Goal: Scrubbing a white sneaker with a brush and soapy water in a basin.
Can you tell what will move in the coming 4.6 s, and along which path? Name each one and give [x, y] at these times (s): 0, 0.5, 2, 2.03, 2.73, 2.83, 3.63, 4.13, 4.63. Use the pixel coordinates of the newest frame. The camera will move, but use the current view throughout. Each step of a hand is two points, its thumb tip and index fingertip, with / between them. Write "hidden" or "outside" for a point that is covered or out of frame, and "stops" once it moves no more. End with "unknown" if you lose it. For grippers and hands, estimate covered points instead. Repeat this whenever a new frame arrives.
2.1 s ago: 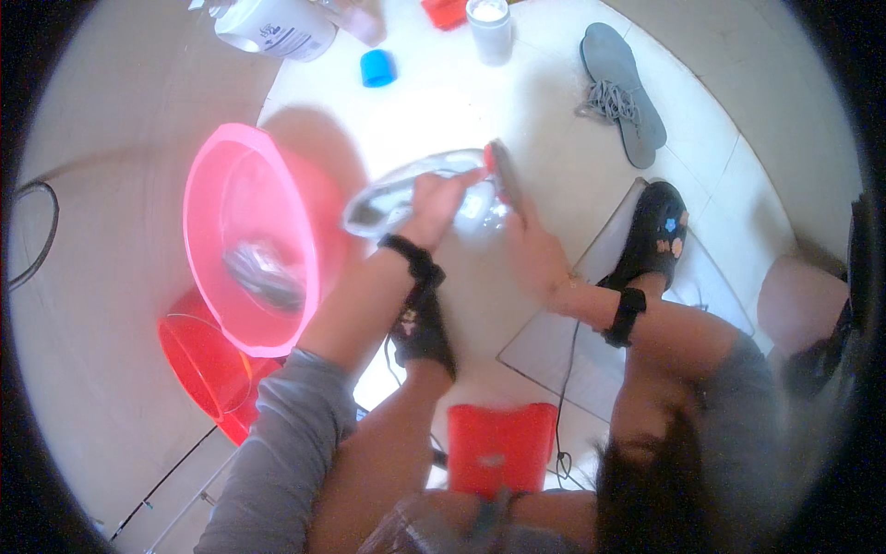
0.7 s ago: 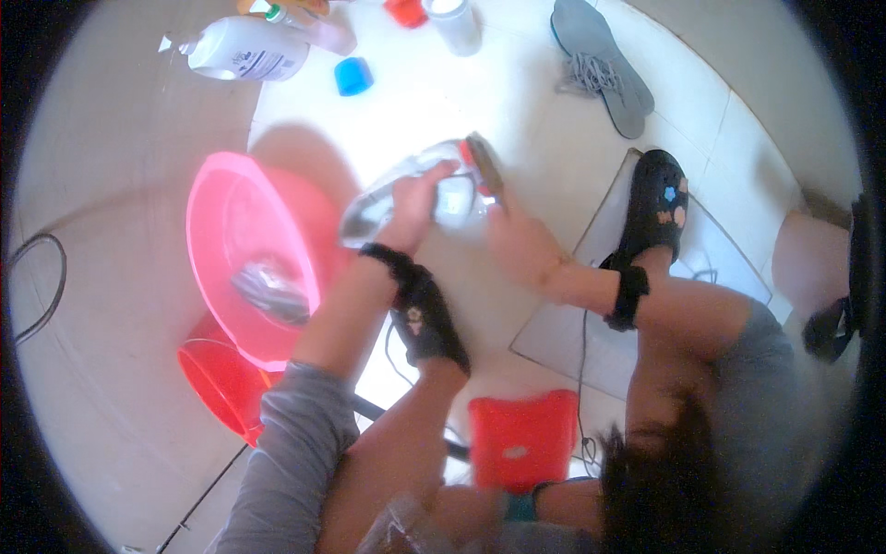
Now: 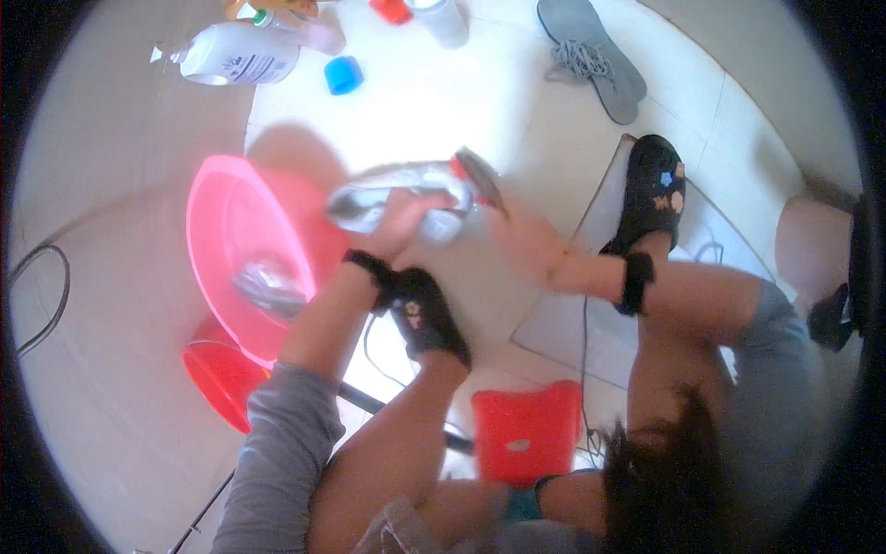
white sneaker: [399, 194] [400, 192] [401, 172] [402, 170] [400, 175] [402, 172] [410, 177] [415, 193] [419, 182]
scrub brush with red bristles: [480, 181] [481, 186] [472, 149] [472, 147] [466, 167] [465, 130] [478, 137] [471, 123] [476, 138]
left hand: [453, 195]/[453, 185] [457, 201]/[457, 190] [436, 141]/[438, 147] [438, 142]/[440, 146] [437, 151]/[441, 152] [436, 148]/[442, 148] [431, 179]/[422, 172] [414, 158]/[431, 170] [391, 132]/[421, 141]
right hand: [491, 205]/[507, 187] [495, 219]/[511, 192] [490, 187]/[504, 146] [485, 187]/[500, 145] [457, 200]/[488, 162] [454, 182]/[485, 145] [479, 174]/[502, 137] [476, 168]/[496, 132] [484, 189]/[501, 142]

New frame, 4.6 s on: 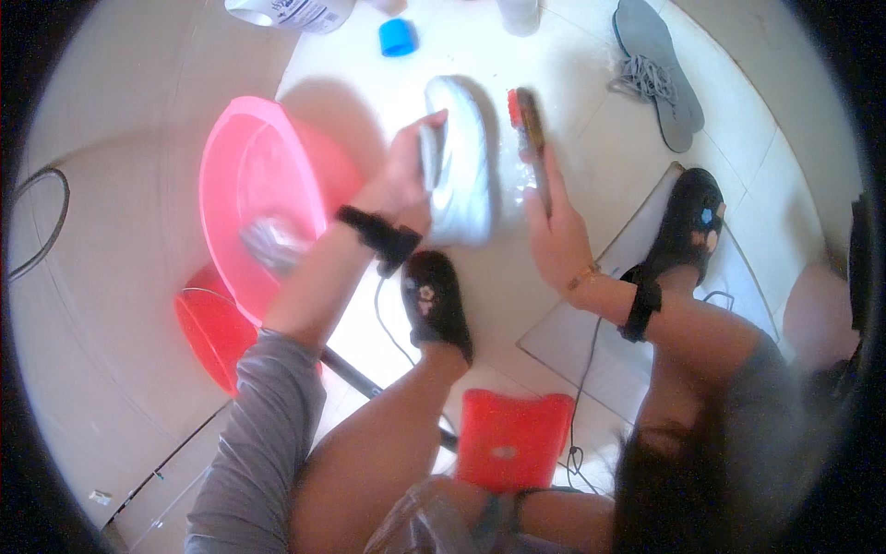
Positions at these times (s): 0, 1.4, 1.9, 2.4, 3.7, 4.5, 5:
white sneaker: [460, 163] [456, 156] [458, 155] [447, 151] [442, 142] [463, 161] [456, 150]
scrub brush with red bristles: [530, 132] [540, 138] [536, 141] [491, 125] [500, 137] [543, 138] [525, 117]
left hand: [441, 108]/[468, 123] [501, 166]/[494, 146] [501, 171]/[491, 146] [497, 165]/[493, 148] [502, 153]/[501, 144] [501, 183]/[490, 156] [500, 160]/[492, 149]
right hand: [531, 184]/[553, 141] [545, 180]/[565, 144] [542, 184]/[560, 145] [515, 179]/[510, 129] [547, 185]/[544, 133] [555, 177]/[543, 131] [552, 168]/[540, 118]

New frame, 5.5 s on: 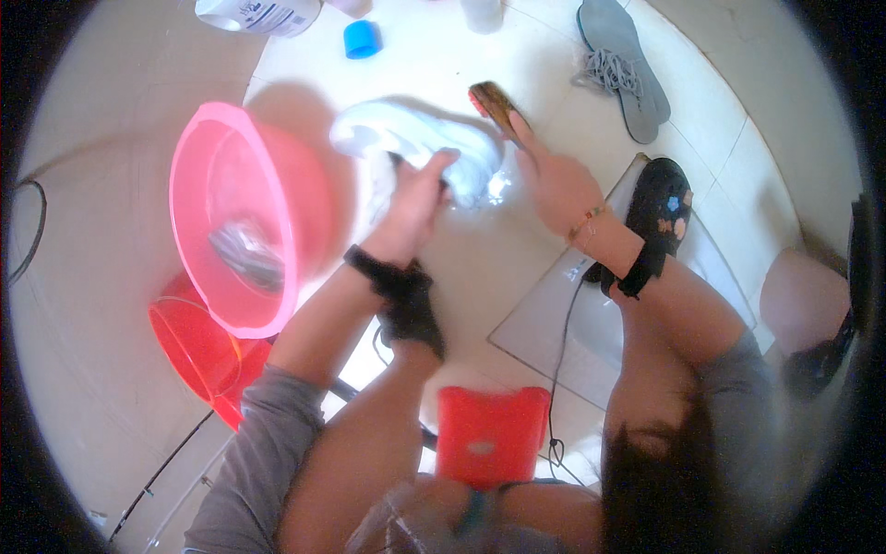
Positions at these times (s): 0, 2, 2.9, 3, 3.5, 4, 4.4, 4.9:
white sneaker: [415, 144] [411, 143] [412, 167] [407, 166] [408, 159] [407, 154] [399, 136] [249, 185]
scrub brush with red bristles: [500, 114] [460, 147] [499, 93] [496, 89] [506, 125] [513, 128] [556, 117] [545, 107]
left hand: [452, 147]/[449, 143] [425, 175]/[425, 160] [396, 164]/[390, 151] [400, 169]/[391, 149] [438, 207]/[449, 173] [437, 189]/[440, 163] [353, 139]/[343, 116] [223, 170]/[216, 168]
right hand: [520, 154]/[519, 111] [492, 188]/[478, 134] [521, 122]/[523, 88] [519, 123]/[524, 89] [521, 152]/[540, 131] [524, 156]/[538, 145] [550, 138]/[555, 134] [557, 137]/[562, 132]

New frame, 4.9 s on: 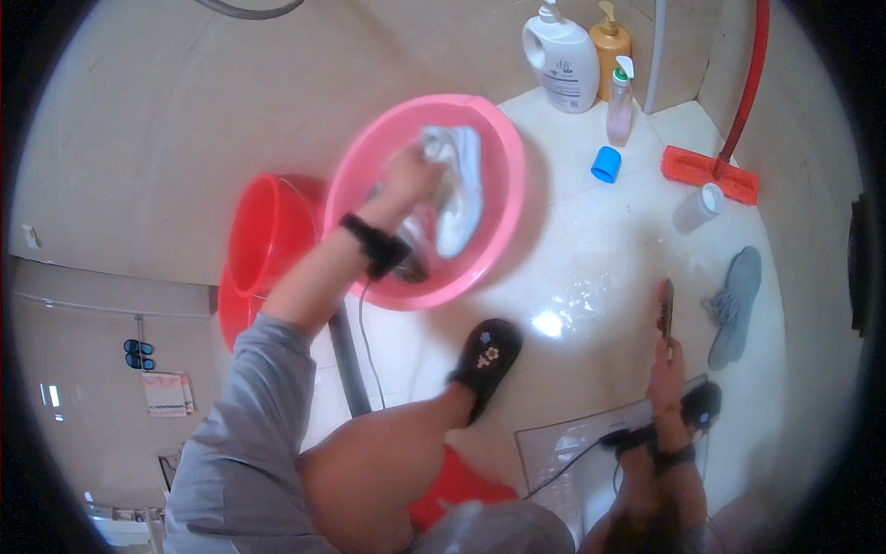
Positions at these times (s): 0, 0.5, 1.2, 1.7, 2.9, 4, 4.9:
white sneaker: [451, 190] [455, 194] [455, 215] [447, 193] [455, 187] [468, 179] [451, 170]
left hand: [447, 160]/[438, 151] [452, 207]/[455, 207] [427, 241]/[428, 229] [470, 212]/[458, 208] [471, 192]/[435, 176] [474, 204]/[459, 194] [430, 235]/[430, 221]

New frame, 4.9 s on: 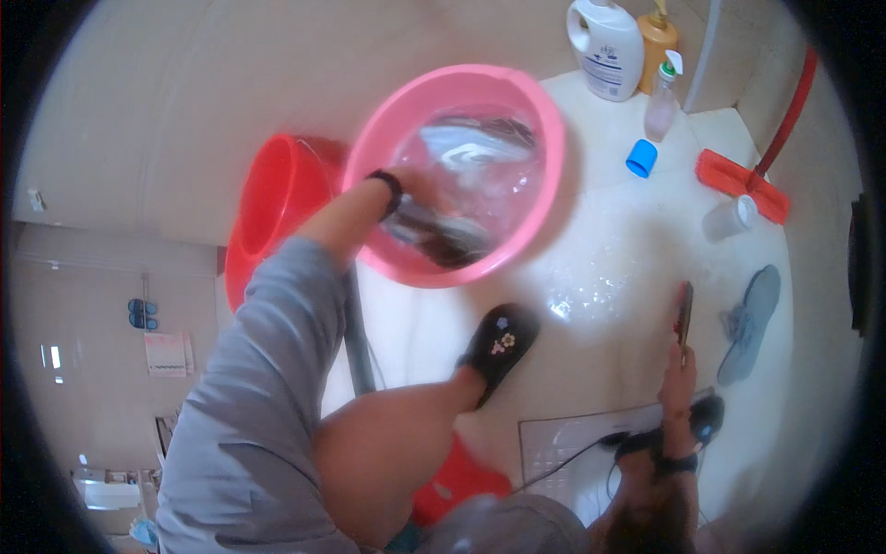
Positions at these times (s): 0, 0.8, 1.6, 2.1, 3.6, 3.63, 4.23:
white sneaker: [476, 141] [472, 133] [477, 122] [481, 125] [436, 145] [438, 144] [443, 142]
white sneaker: [436, 233] [453, 212] [487, 210] stops
left hand: [450, 209]/[451, 193] [451, 147]/[440, 148] [453, 126]/[459, 124] [459, 131]/[457, 127] [448, 171]/[460, 141] [448, 170]/[461, 143] [449, 180]/[463, 162]

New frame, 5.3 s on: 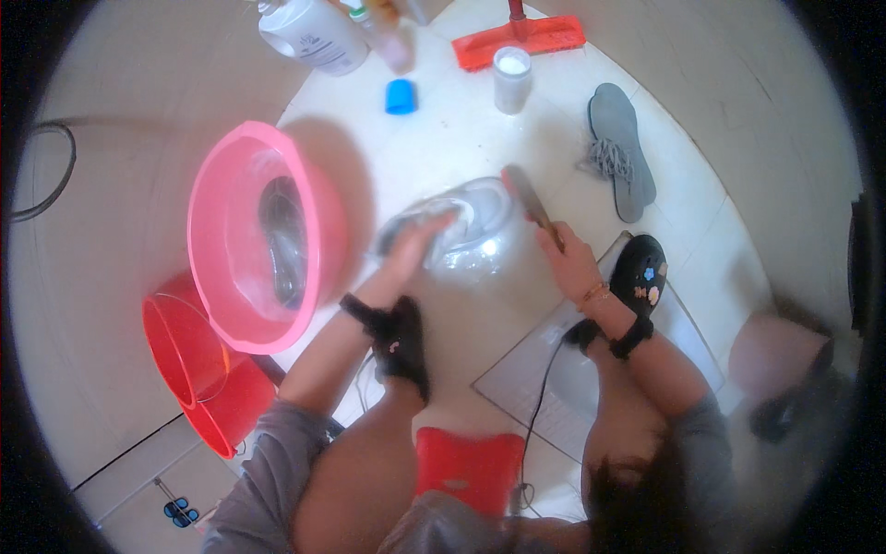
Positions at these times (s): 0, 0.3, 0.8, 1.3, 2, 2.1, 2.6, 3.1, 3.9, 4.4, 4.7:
white sneaker: [448, 219] [449, 221] [441, 218] [445, 225] [434, 220] [444, 221] [432, 210] [432, 198] [433, 190] [440, 189] [437, 205]
scrub brush with red bristles: [530, 202] [529, 204] [470, 205] [478, 186] [450, 210] [468, 191] [442, 201] [466, 184] [501, 179] [464, 195] [470, 180]
left hand: [449, 208]/[456, 202] [452, 189]/[470, 193] [457, 199]/[470, 199] [466, 201]/[477, 204] [452, 203]/[462, 203] [459, 208]/[467, 208] [460, 208]/[465, 207] [457, 196]/[468, 204] [432, 159]/[451, 160] [429, 163]/[450, 163] [428, 177]/[448, 180]
right hand: [542, 228]/[550, 230] [538, 232]/[546, 212] [482, 239]/[481, 198] [481, 222]/[486, 184] [461, 235]/[473, 199] [471, 220]/[484, 185] [464, 226]/[474, 185] [480, 228]/[487, 181] [504, 220]/[512, 174] [474, 221]/[478, 176] [484, 218]/[485, 173]

